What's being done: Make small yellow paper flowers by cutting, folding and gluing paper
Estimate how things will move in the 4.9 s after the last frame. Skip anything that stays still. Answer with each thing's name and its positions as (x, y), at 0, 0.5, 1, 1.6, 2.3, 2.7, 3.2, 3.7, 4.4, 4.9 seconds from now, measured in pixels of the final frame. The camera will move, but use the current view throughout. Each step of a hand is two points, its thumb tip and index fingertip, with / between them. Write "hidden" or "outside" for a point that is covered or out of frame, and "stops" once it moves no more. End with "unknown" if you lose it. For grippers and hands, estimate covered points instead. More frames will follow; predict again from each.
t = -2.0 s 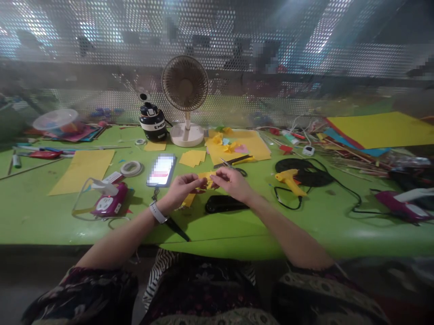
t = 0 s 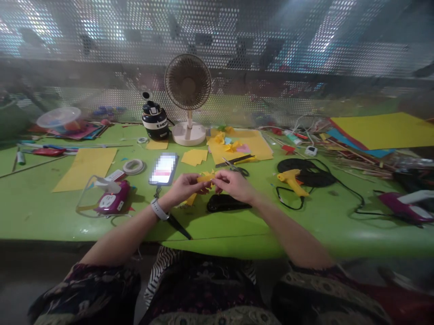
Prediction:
small folded yellow paper: (206, 179) (210, 171) (208, 177) stops
left hand: (210, 184)/(210, 185) (205, 174)/(207, 176) (205, 175)/(203, 182) (208, 180)/(205, 185) (210, 182)/(212, 183) (210, 183)/(213, 183) (210, 183)/(213, 186) (213, 188)/(212, 191) (212, 187)/(209, 191) (209, 181)/(206, 185)
right hand: (209, 181)/(215, 185) (213, 172)/(217, 177) (216, 180)/(213, 172) (212, 184)/(206, 185) (210, 178)/(212, 177) (210, 178)/(212, 179) (212, 175)/(215, 173) (211, 177)/(215, 183) stops

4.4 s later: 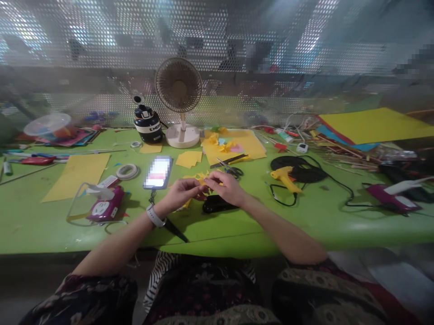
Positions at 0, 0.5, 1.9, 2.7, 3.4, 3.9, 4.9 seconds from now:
small folded yellow paper: (202, 181) (203, 180) (199, 175) (192, 167) stops
dark-handled scissors: (231, 170) (231, 170) (235, 166) (210, 180) stops
left hand: (206, 188)/(204, 192) (203, 183)/(200, 186) (198, 175)/(196, 176) (192, 169)/(190, 171) stops
right hand: (204, 180)/(209, 187) (204, 179)/(208, 185) (237, 173)/(238, 172) (206, 192)/(216, 183) (205, 192)/(215, 184) (204, 190)/(216, 184) (205, 188)/(216, 184)

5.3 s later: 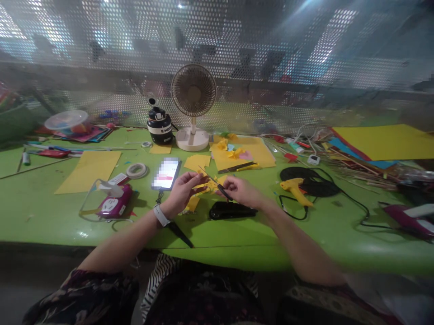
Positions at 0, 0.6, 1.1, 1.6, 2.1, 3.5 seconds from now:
right hand: (213, 193)/(225, 191) (213, 195)/(226, 191) (214, 194)/(227, 192) (215, 195)/(226, 192) (215, 196)/(227, 192) (226, 190)/(228, 187)

